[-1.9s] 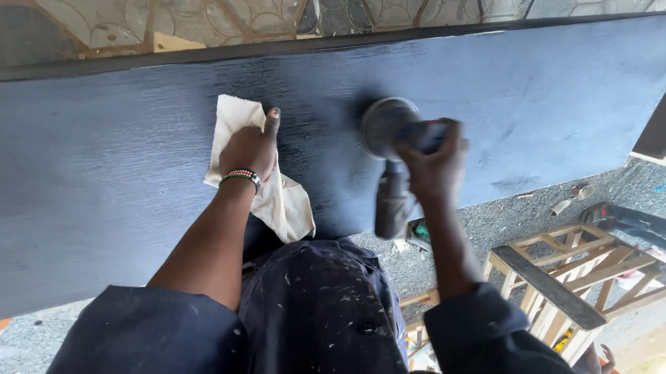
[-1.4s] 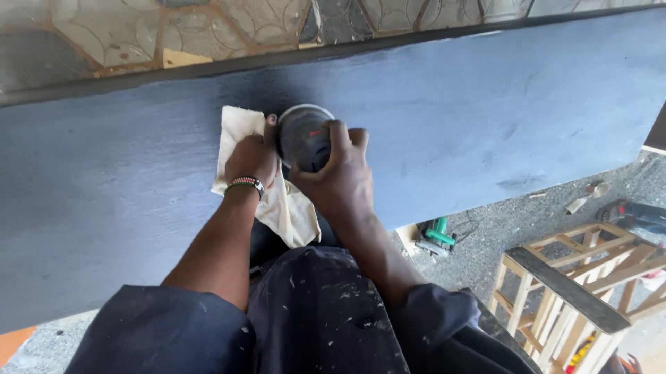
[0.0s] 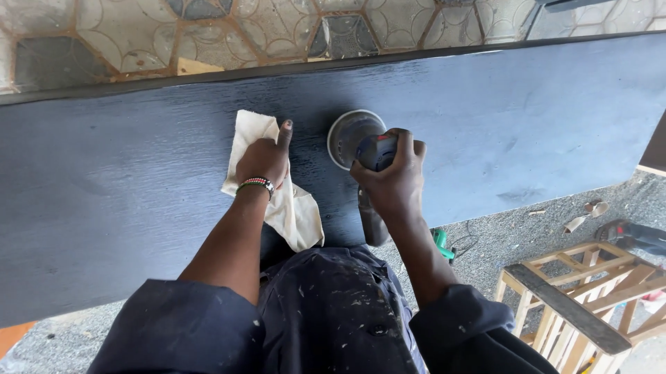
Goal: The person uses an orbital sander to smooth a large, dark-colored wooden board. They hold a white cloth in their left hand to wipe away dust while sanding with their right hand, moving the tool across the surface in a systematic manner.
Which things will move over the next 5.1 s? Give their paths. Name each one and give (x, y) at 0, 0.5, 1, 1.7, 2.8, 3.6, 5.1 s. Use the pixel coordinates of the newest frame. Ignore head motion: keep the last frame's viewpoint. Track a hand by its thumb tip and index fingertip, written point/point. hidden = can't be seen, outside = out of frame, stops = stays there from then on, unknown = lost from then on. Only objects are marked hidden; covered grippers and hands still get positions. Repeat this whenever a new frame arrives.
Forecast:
dark orbital sander: (366, 149) (407, 145) (419, 160) (387, 112) (408, 100) (453, 104) (402, 97)
left hand: (289, 122)/(287, 168) (293, 121)/(287, 166) (288, 123)/(280, 173) (290, 126)/(279, 168) (288, 126)/(288, 167) (288, 124)/(281, 166) (269, 130)/(268, 178)
right hand: (362, 166)/(392, 137) (410, 149)/(436, 132) (418, 168)/(448, 151) (381, 126)/(413, 98) (414, 100)/(442, 82) (458, 102)/(490, 91) (385, 117)/(421, 84)

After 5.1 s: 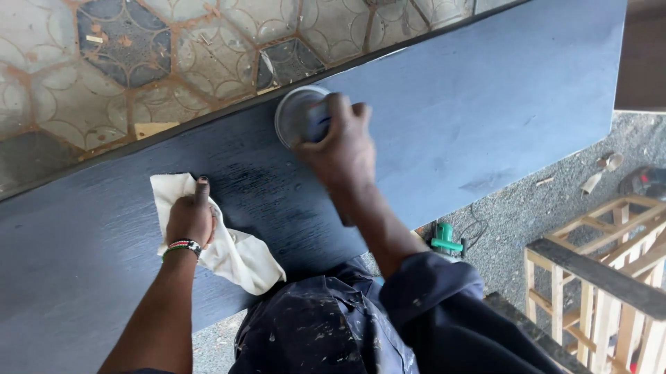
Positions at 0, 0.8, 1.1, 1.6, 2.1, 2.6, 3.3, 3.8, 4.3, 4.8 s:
dark orbital sander: (310, 123) (369, 118) (286, 163) (377, 167) (496, 234) (508, 234) (432, 264) (377, 275) (312, 231) (274, 183)
white cloth: (215, 235) (218, 234) (218, 227) (173, 206) (341, 56) (383, 62) (334, 258) (324, 274) (102, 193) (110, 247)
left hand: (204, 181)/(217, 227) (214, 176)/(217, 216) (215, 196)/(213, 230) (205, 220)/(169, 204) (353, 68)/(360, 41) (392, 83)/(398, 47) (320, 251)/(342, 241) (321, 281)/(333, 264) (85, 180)/(84, 177) (128, 205)/(124, 235)
right hand: (299, 147)/(326, 106) (367, 124)/(394, 95) (283, 186)/(301, 145) (377, 179)/(403, 151) (494, 241)/(523, 224) (501, 246)/(540, 228) (423, 281)/(462, 253) (369, 292)/(410, 265) (301, 252)/(336, 222) (269, 193)/(297, 167)

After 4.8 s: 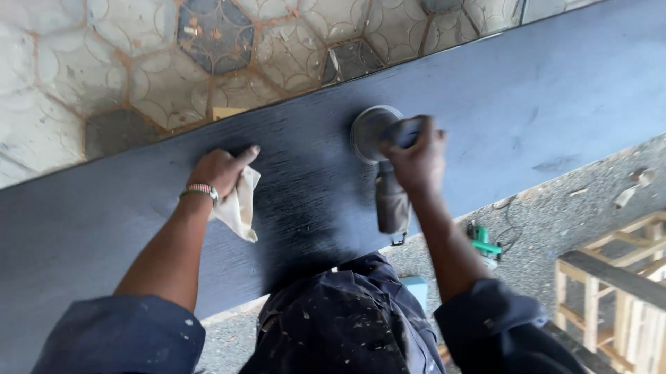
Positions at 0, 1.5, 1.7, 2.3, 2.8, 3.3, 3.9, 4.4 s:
dark orbital sander: (387, 143) (367, 121) (400, 113) (353, 125) (337, 132) (375, 125) (335, 122) (310, 156)
left hand: (261, 156)/(242, 188) (251, 138)/(243, 180) (251, 137)/(246, 180) (248, 138)/(236, 184) (246, 135)/(246, 179) (247, 138)/(242, 176) (240, 133)/(236, 177) (239, 138)/(238, 173)
right hand: (383, 151)/(409, 129) (369, 119)/(395, 99) (408, 107)/(430, 89) (349, 132)/(372, 110) (335, 139)/(361, 111) (370, 126)/(399, 103) (326, 129)/(358, 104) (300, 173)/(331, 148)

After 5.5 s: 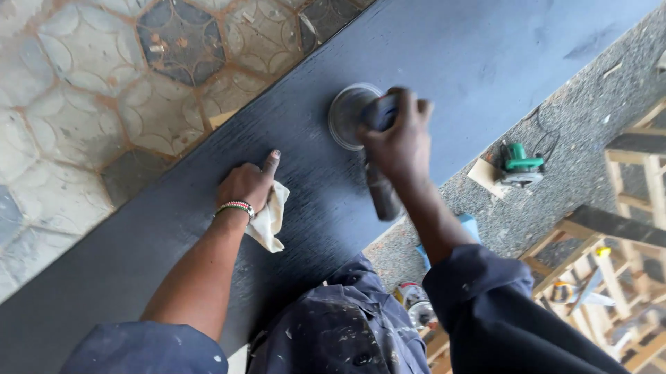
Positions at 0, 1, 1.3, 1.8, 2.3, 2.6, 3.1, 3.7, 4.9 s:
dark orbital sander: (366, 122) (404, 105) (364, 144) (420, 88) (357, 121) (432, 73) (332, 138) (402, 115) (352, 190)
left hand: (277, 152)/(264, 189) (284, 154)/(275, 190) (281, 154)/(272, 193) (278, 151)/(272, 200) (270, 154)/(265, 200) (272, 152)/(267, 196) (274, 152)/(269, 194) (279, 151)/(275, 195) (279, 154)/(264, 198)
right hand: (360, 132)/(390, 96) (421, 131)/(446, 63) (360, 155)/(394, 111) (422, 89)/(453, 57) (352, 136)/(376, 104) (436, 67)/(470, 37) (329, 157)/(347, 119) (418, 112)/(432, 83) (346, 216)/(367, 183)

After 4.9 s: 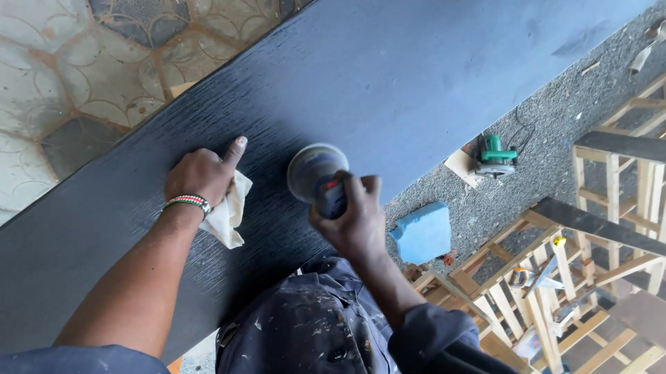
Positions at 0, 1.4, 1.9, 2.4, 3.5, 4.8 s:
dark orbital sander: (324, 182) (487, 159) (555, 147) (577, 153) (495, 193) (302, 178)
white cloth: (227, 205) (391, 102) (348, 13) (242, 0) (256, 85) (150, 186)
left hand: (244, 137)/(227, 184) (397, 129)/(405, 108) (365, 57)/(365, 19) (286, 37)/outside (273, 115)/(271, 103) (168, 190)/(161, 192)
right hand: (315, 210)/(340, 175) (484, 170)/(517, 138) (553, 160)/(596, 134) (575, 163)/(622, 140) (497, 212)/(543, 179) (301, 193)/(321, 161)

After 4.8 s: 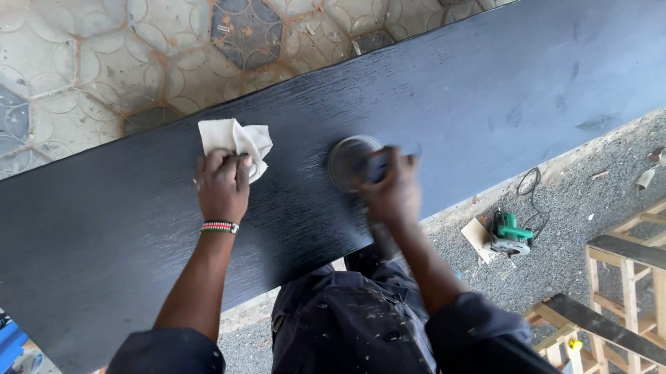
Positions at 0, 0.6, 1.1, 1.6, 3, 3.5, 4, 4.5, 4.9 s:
dark orbital sander: (363, 169) (416, 165) (375, 176) (346, 151) (347, 101) (329, 117) (362, 94) (300, 118) (347, 116)
white cloth: (235, 148) (235, 113) (217, 125) (187, 133) (196, 118) stops
left hand: (250, 154)/(239, 158) (245, 122)/(226, 99) (226, 132)/(226, 109) (219, 121)/(200, 134) (213, 97)/(207, 111) (213, 97)/(208, 110) (214, 99)/(207, 111) (206, 96)/(205, 110) (206, 97)/(205, 109)
right hand: (360, 181)/(383, 157) (415, 175)/(442, 153) (372, 189)/(394, 167) (342, 167)/(365, 139) (349, 108)/(373, 79) (331, 124)/(354, 94) (363, 92)/(390, 69) (294, 136)/(316, 107) (346, 119)/(370, 101)

